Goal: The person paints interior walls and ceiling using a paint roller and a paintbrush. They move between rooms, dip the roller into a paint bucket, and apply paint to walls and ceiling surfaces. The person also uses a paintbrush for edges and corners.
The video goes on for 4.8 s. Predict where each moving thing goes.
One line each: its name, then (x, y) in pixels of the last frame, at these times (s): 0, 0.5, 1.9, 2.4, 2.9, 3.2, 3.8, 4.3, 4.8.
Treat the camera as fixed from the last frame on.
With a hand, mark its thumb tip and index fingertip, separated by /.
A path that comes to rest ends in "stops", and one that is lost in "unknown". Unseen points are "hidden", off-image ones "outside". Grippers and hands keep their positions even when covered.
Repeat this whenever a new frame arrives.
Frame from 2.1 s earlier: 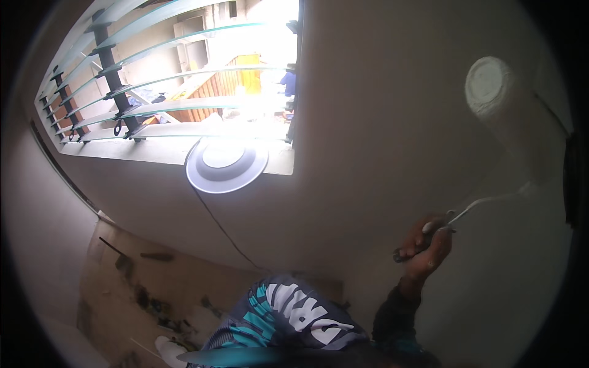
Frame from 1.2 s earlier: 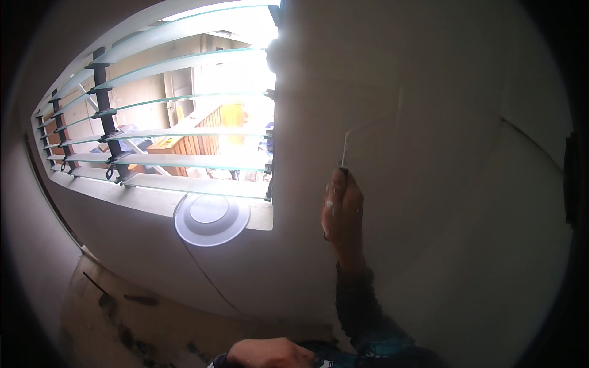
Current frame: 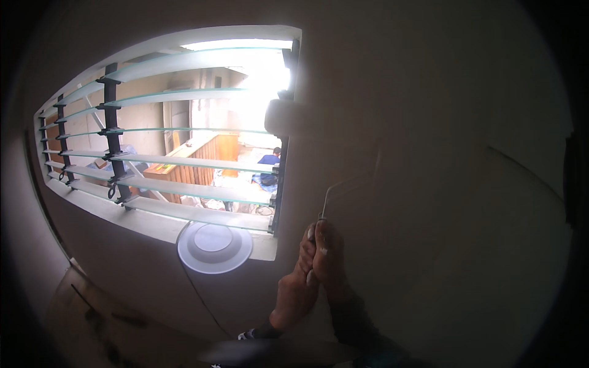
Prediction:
white paint roller: (327, 133) (352, 31) (303, 256) (305, 217) (393, 76) (370, 4) (348, 16) (276, 22) (157, 29)
left hand: (316, 270)/(307, 248) (344, 188)/(337, 174) (302, 333)/(303, 325) (309, 312)/(304, 298) (382, 186)/(371, 188) (386, 162)/(373, 164) (348, 305)/(348, 292) (272, 345)/(268, 337) (277, 340)/(273, 332)
right hand: (320, 221)/(310, 239) (353, 114)/(341, 143) (297, 314)/(297, 316) (307, 285)/(300, 292) (398, 111)/(385, 138) (383, 83)/(376, 114) (435, 89)/(443, 88) (390, 53)/(385, 38) (224, 4)/(256, 7)

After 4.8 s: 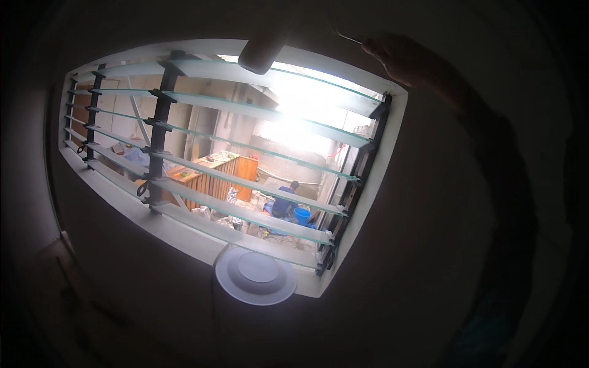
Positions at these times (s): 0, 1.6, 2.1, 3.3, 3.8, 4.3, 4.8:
white paint roller: (274, 35) hidden (104, 342) outside hidden hidden outside
left hand: outside/(286, 363) outside unknown
right hand: (361, 44)/(377, 56) (108, 179)/(125, 184) (169, 358)/(185, 363) outside unknown

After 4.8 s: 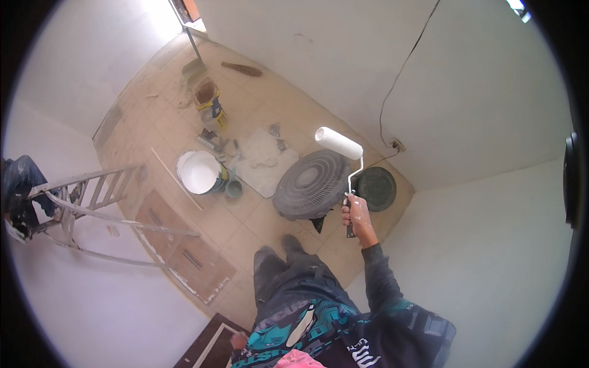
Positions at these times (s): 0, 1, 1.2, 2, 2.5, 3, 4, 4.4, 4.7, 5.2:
white paint roller: (340, 144) (298, 82) (304, 71) (323, 77) (327, 77) (307, 57) (189, 26) (163, 54) (159, 68) (182, 68)
left hand: (241, 326)/(244, 329) (194, 268)/(196, 268) (184, 242)/(185, 240) (302, 50)/(301, 53) (311, 52)/(313, 53) (272, 48)/(276, 50) (266, 89)/(270, 88) (260, 62)/(261, 63) (240, 36)/(241, 39) (237, 26)/(241, 28)
right hand: (349, 195)/(347, 204) (301, 141)/(295, 152) (311, 117)/(306, 126) (329, 91)/(327, 94) (336, 93)/(335, 96) (324, 66)/(327, 68) (209, 15)/(213, 15) (177, 35)/(180, 32) (163, 48)/(165, 45) (174, 56)/(174, 52)

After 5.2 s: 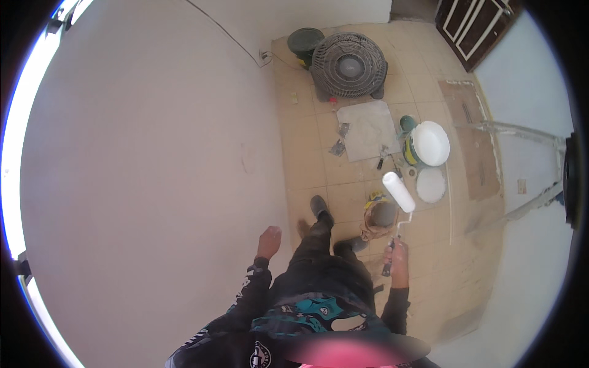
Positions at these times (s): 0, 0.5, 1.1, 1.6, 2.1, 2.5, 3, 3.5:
white paint roller: (399, 192) (357, 147) (351, 117) (311, 129) (245, 149) (244, 151) (247, 155) (252, 156)
left hand: (280, 231)/(278, 226) (263, 186)/(256, 168) (241, 175)/(248, 165) (295, 209)/(287, 211) (297, 272)/(298, 277) (293, 275)/(296, 279) (292, 277)/(293, 280) (295, 284)/(295, 288)
right hand: (397, 236)/(393, 245) (370, 190)/(368, 200) (370, 147)/(370, 154) (338, 148)/(341, 151) (278, 153)/(279, 151) (273, 154)/(276, 151) (276, 159)/(275, 158) (279, 158)/(281, 156)

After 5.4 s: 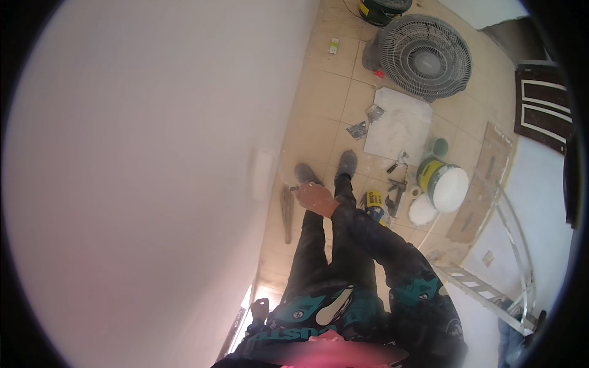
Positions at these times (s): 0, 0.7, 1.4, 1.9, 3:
white paint roller: (262, 175) (260, 168) (248, 171) (247, 165) (257, 138)
right hand: (299, 196)/(301, 194) (288, 194)/(291, 191) (287, 193)/(291, 190) (289, 191)/(295, 188) (296, 164)/(305, 165)

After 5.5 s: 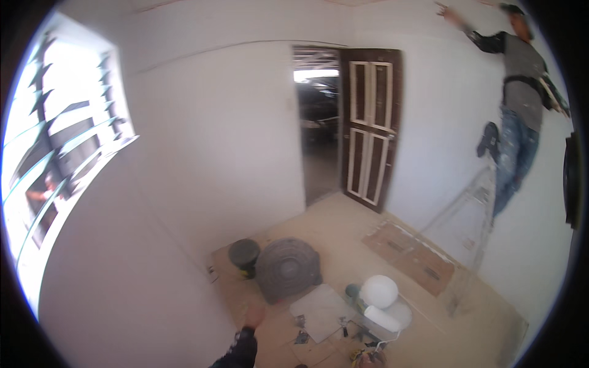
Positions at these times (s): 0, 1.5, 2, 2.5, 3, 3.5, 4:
white paint roller: (383, 319) (437, 327) (402, 311) (438, 347) hidden hidden hidden
left hand: (266, 310)/(254, 304) (302, 354)/(299, 355) outside (275, 351)/(279, 349) (324, 361)/(327, 359) (381, 363)/(384, 362) (471, 335)/(472, 336)
right hand: (377, 355)/(370, 357) (407, 365)/(402, 366) (386, 358)/(384, 358) outside outside unknown

